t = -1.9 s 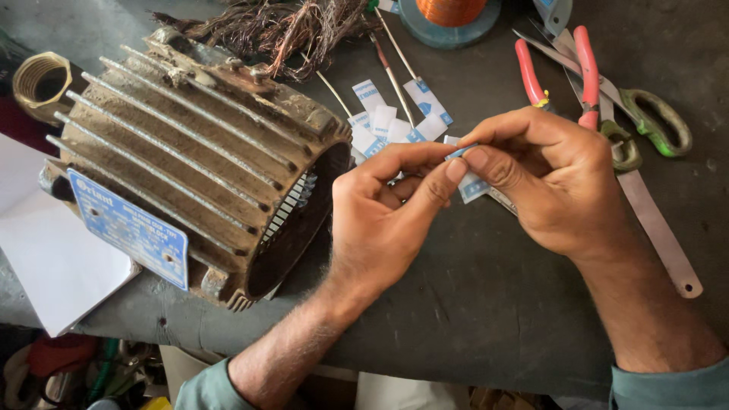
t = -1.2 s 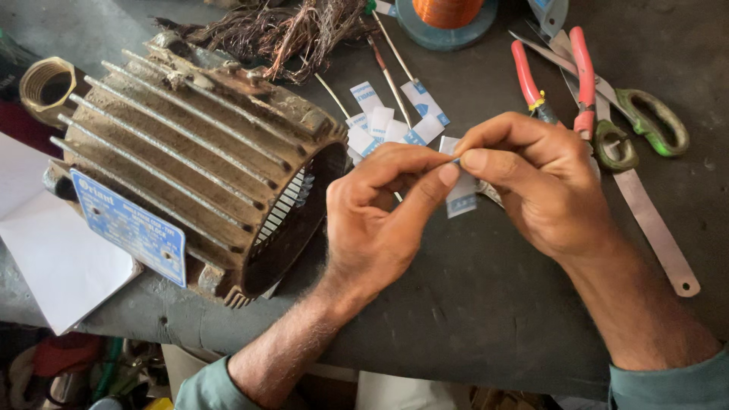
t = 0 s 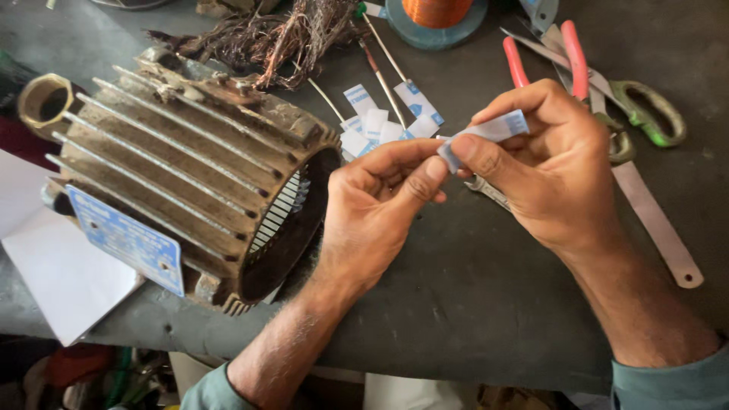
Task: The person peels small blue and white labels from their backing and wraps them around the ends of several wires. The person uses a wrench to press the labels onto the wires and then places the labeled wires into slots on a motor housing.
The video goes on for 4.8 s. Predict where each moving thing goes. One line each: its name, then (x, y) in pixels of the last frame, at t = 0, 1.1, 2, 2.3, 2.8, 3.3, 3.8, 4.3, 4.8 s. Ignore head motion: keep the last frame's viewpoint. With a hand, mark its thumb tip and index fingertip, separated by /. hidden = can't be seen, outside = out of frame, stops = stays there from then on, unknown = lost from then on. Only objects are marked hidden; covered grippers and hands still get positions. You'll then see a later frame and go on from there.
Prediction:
folded blue and white paper strip: (483, 134) (485, 146) (462, 154) (442, 141) (438, 160) (442, 178) (446, 186) (446, 184) (464, 161)
left hand: (437, 169)/(447, 148) (440, 173)/(448, 152) (431, 158)/(437, 159) (438, 165)/(434, 145) (432, 159)/(430, 149) (432, 166)/(436, 154) (439, 170)/(441, 149) (436, 172)/(439, 158) (440, 189)/(443, 166)
right hand: (465, 146)/(483, 122) (468, 152)/(488, 136) (446, 164)/(467, 139) (454, 146)/(471, 136) (458, 162)/(451, 149) (452, 164)/(452, 152) (461, 160)/(458, 146) (459, 163)/(458, 151) (487, 172)/(479, 154)

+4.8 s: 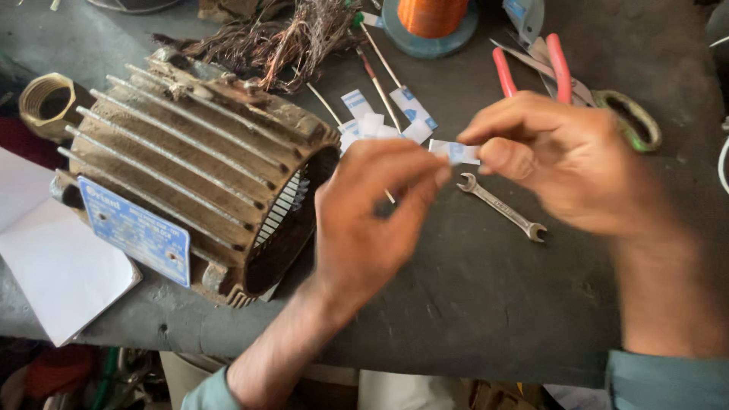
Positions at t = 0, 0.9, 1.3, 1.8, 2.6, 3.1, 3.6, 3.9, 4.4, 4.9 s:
folded blue and white paper strip: (461, 156) (413, 231) (420, 235) (417, 238) (419, 239) (442, 256) (454, 226) (462, 226) (464, 225) (462, 214)
small steel wrench: (502, 207) (488, 214) (494, 256) (477, 251) (491, 273) (534, 220) (538, 213) (539, 215) (529, 278) (515, 269)
left hand: (439, 184)/(441, 160) (430, 286)/(438, 252) (455, 312)/(440, 253) (452, 311)/(438, 254) (440, 304)/(433, 263) (427, 259)/(454, 239) (461, 252)/(457, 227) (459, 265)/(467, 249) (450, 304)/(471, 251) (454, 292)/(469, 243)
right hand: (484, 167)/(476, 150) (480, 222)/(490, 209) (472, 261)/(467, 233) (472, 258)/(468, 237) (466, 275)/(457, 251) (531, 223)/(528, 195) (531, 217)/(530, 192) (535, 217)/(536, 191) (501, 267)/(506, 240) (498, 261)/(499, 237)

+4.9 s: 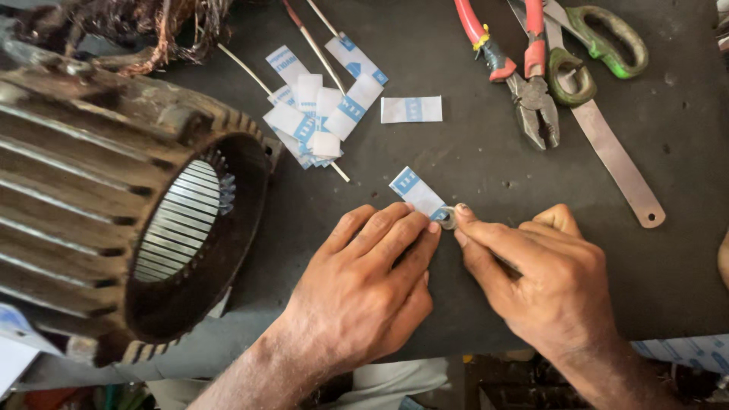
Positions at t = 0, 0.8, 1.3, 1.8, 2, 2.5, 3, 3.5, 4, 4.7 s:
folded blue and white paper strip: (419, 195) (418, 216) (438, 231) (370, 233) (350, 206) (352, 202) (371, 237) (303, 266) (254, 246) (268, 240)
small steel wrench: (484, 243) (496, 258) (533, 217) (524, 208) stops
finned motor housing with blue nameplate: (85, 199) (85, 199) (85, 199) (85, 199) (85, 199) (85, 199) (85, 199) (85, 199) (88, 207) (105, 205)
left hand: (421, 283)/(431, 228) (417, 285)/(423, 200) (424, 239)/(446, 205) (353, 238)/(353, 221) (334, 214)/(332, 199) (342, 220)/(321, 193) (344, 263)/(340, 250) outside outside outside
right hand: (465, 239)/(463, 214) (465, 253)/(460, 231) (507, 218)/(509, 189) (380, 246)/(355, 211) (359, 227)/(322, 190) (365, 216)/(350, 187) (372, 262)/(346, 228) (299, 283)/(283, 254) (226, 256)/(221, 237) (222, 236)/(225, 224)

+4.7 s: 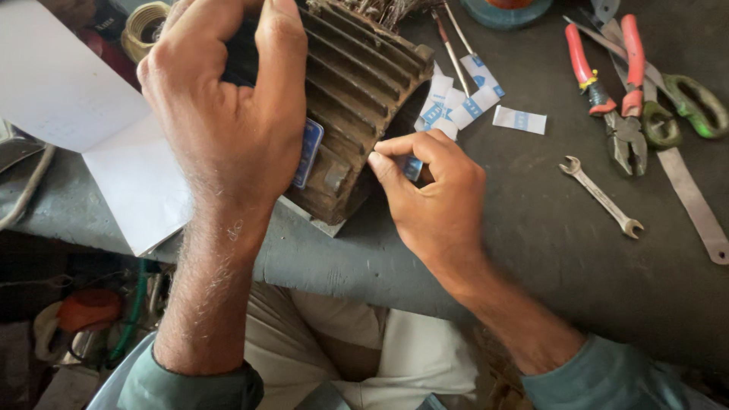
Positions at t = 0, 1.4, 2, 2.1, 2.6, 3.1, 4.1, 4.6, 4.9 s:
folded blue and white paper strip: (408, 167) (456, 194) (444, 237) (445, 240) (437, 245) (464, 262) hidden hidden (409, 174)
left hand: (264, 22)/(279, 18) (393, 265)/(381, 229) (423, 248)/(417, 220) (423, 248)/(419, 224) (424, 245)/(426, 234) (420, 283)/(426, 265) unknown
right hand: (377, 156)/(383, 147) (448, 209)/(443, 183) (441, 257)/(447, 216) (444, 257)/(451, 216) (440, 256)/(446, 224) (448, 283)/(443, 250) (379, 167)/(384, 153) (378, 157)/(386, 148) (376, 155)/(387, 148)

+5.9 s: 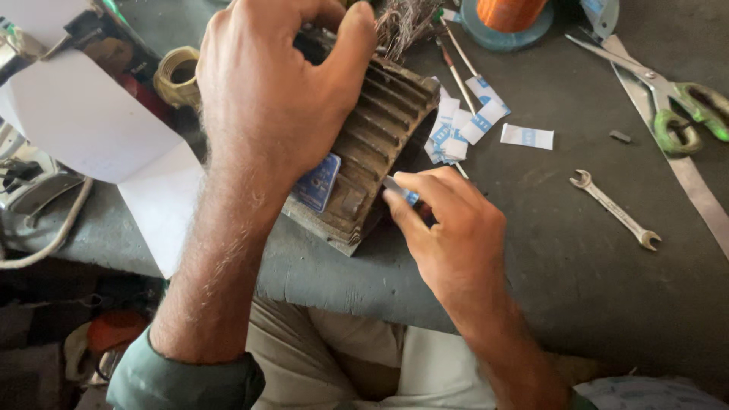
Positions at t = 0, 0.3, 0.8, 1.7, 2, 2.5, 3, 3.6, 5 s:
folded blue and white paper strip: (401, 190) (401, 185) (397, 180) (392, 178) (390, 177) (388, 177) (388, 174) hidden hidden
finned motor housing with blue nameplate: (325, 134) (327, 131) (329, 134) (334, 135) (333, 132) (333, 136) (335, 133) (317, 125) (422, 156)
left hand: (361, 16)/(344, 25) (354, 23)/(343, 19) (354, 32)/(341, 24) (363, 34)/(347, 28) (353, 34)/(346, 25) (355, 35)/(344, 29) (341, 43)/(322, 68) (239, 48)/(235, 44) (354, 224)/(345, 208)
right hand: (387, 194)/(398, 173) (389, 194)/(398, 174) (393, 195)/(399, 185) (387, 184)/(397, 176) (390, 186)/(399, 176) (387, 183)/(394, 175) (389, 181)/(399, 172) (427, 171)/(436, 154) (489, 115)/(447, 94)

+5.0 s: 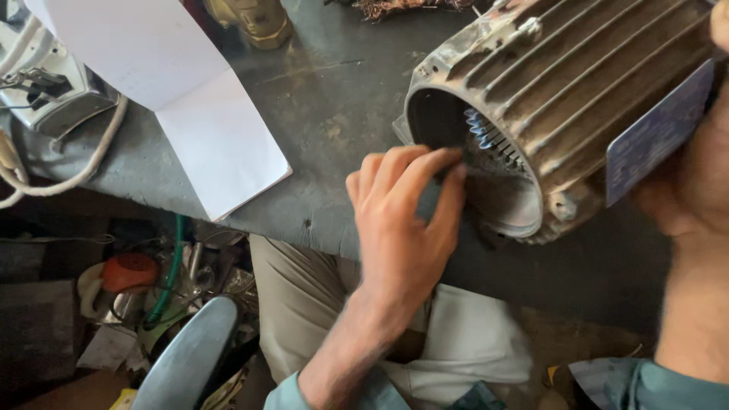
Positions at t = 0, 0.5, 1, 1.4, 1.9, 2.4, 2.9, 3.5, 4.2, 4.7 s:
finned motor housing with blue nameplate: (564, 105) (577, 111) (564, 112) (560, 112) (556, 108) (551, 125) (381, 74) stops
white paper strip with blue band: (606, 81) (606, 81) (606, 81) (606, 81) (606, 81) (606, 81) (606, 81) (608, 93) (698, 50) outside
left hand: (459, 179)/(456, 159) (479, 167)/(473, 151) (476, 169)/(470, 153) (475, 169)/(467, 154) (467, 165)/(460, 147) outside/(567, 84) outside (639, 144)/(652, 103) (697, 62)/(699, 38) (705, 67)/(714, 51)
right hand: (728, 47)/(605, 32) (694, 92)/(611, 86) (717, 70)/(616, 48) (719, 61)/(595, 55) (720, 54)/(594, 60) outside/(675, 157) (510, 239)/(499, 158) (642, 112)/(625, 81) outside outside

